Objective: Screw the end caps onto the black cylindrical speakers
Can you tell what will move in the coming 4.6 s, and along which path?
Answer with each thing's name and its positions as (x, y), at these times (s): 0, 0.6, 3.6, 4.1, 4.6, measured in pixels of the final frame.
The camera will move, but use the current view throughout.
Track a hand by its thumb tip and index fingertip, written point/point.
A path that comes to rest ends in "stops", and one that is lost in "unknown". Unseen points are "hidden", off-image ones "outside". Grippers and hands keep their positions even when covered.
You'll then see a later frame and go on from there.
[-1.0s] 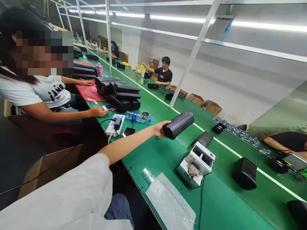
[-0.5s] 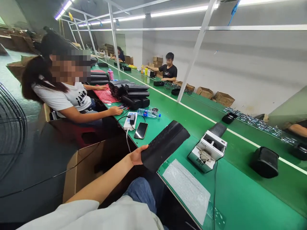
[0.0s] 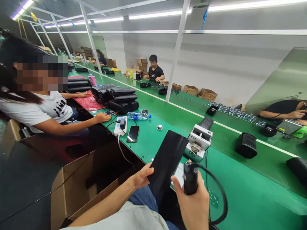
black cylindrical speaker: (166, 163) (161, 211) (184, 174) (187, 175) (188, 175)
black electric screwdriver: (190, 179) (185, 216) (236, 171) (230, 154) (224, 135)
left hand: (153, 169)/(165, 167) outside/(166, 199) (167, 182)/(170, 149) (171, 180)/(175, 153) (171, 182)/(177, 151)
right hand: (174, 173)/(185, 162) (165, 218)/(172, 208) (238, 164)/(242, 169) unknown

